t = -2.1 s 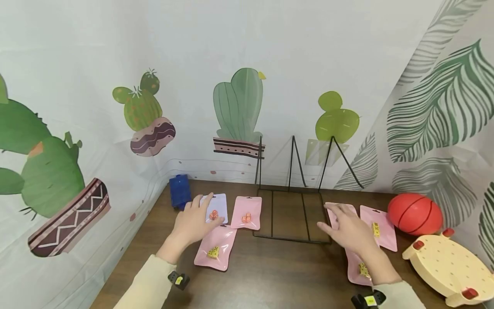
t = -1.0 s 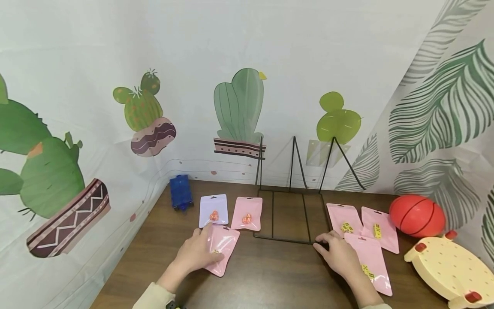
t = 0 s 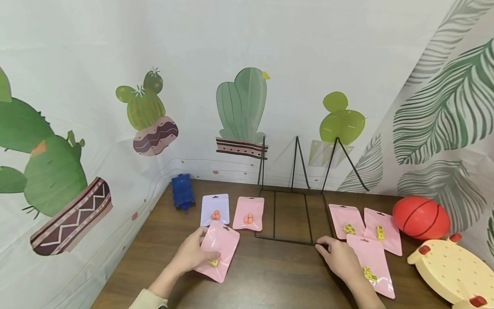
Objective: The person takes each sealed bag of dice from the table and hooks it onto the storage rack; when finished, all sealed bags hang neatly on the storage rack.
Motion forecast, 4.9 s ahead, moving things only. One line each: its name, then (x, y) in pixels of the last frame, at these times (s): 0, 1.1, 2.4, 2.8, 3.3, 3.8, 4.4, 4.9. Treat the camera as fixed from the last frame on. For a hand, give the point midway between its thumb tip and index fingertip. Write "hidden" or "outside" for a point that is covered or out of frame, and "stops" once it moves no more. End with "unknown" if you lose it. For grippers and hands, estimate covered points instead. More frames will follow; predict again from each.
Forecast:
large pink bag of yellow dice: (218, 252) (245, 220) (256, 202) (259, 188) (262, 170) (262, 163) stops
left hand: (216, 245) (243, 223) (255, 205) (257, 191) (261, 173) (260, 168) (253, 175) (238, 187)

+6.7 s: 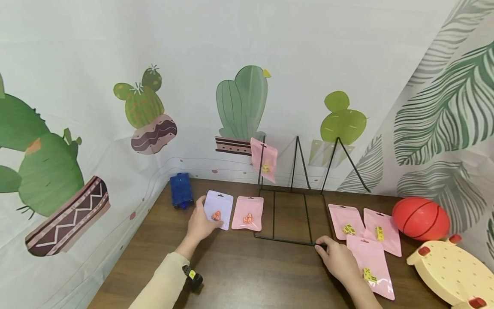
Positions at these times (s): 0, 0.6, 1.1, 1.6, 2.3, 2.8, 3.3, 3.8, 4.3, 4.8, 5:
purple bag of orange dice: (218, 209) (219, 211) (219, 216) (212, 213) (232, 209) (249, 212) (252, 210) (254, 208) (256, 197) (260, 181) (260, 175)
left hand: (213, 210) (210, 212) (205, 219) (200, 220) (216, 217) (230, 219) (233, 217) (236, 217) (239, 209) (246, 194) (247, 188)

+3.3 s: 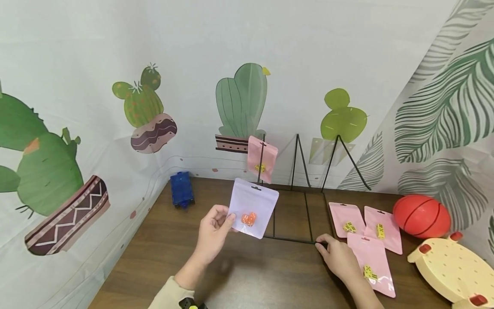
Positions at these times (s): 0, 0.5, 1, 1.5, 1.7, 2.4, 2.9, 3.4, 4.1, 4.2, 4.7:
purple bag of orange dice: (252, 209) (254, 206) (256, 196) (260, 179) (260, 174) (262, 169) stops
left hand: (233, 216) (236, 215) (239, 207) (246, 192) (247, 186) (243, 190) (233, 195) (235, 201) (246, 207) stops

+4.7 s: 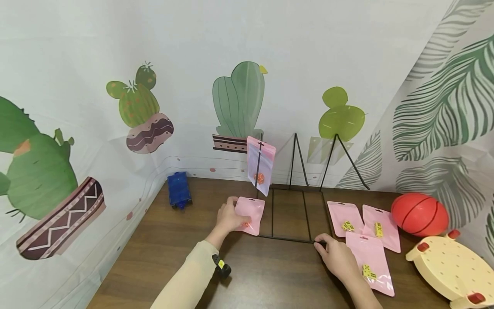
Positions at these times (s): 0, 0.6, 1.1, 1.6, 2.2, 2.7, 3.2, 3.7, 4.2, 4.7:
small pink bag of orange dice: (249, 215) (246, 225) (252, 235) (267, 235) (293, 222) (300, 209) (301, 204) (299, 196) (299, 185) (298, 172)
left hand: (244, 209) (243, 221) (248, 228) (261, 230) (279, 223) (285, 211) (286, 206) (287, 198) (287, 187) (288, 175)

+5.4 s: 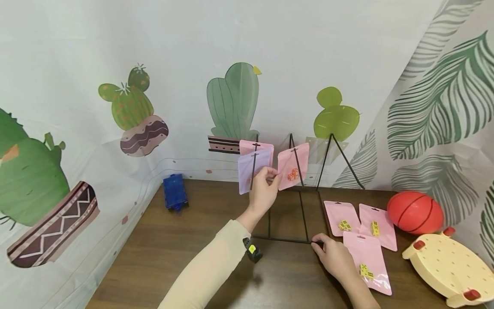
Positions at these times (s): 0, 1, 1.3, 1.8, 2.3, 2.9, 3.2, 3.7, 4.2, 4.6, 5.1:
large pink bag of yellow dice: (367, 262) (367, 262) (367, 262) (363, 260) (361, 264) (358, 270) (354, 270) (341, 261) (322, 234) (314, 224) (307, 215)
left hand: (282, 174) (265, 205) (260, 222) (261, 236) stops
right hand: (314, 243) (340, 248) (359, 254) (364, 263) (365, 265) (367, 264) (360, 269) (346, 262) (325, 241) (319, 233) (314, 226)

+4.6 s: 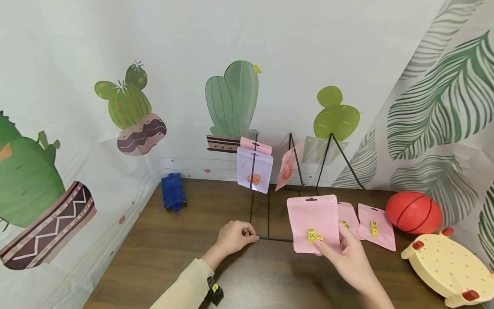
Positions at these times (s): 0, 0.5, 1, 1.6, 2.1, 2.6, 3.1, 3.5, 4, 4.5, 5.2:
large pink bag of yellow dice: (314, 224) (307, 216) (303, 210) (298, 187) (296, 179) (294, 176) stops
right hand: (319, 234) (314, 226) (311, 221) (305, 198) (301, 193) (309, 201) (332, 205) (347, 210) (350, 216) (348, 220) (344, 220)

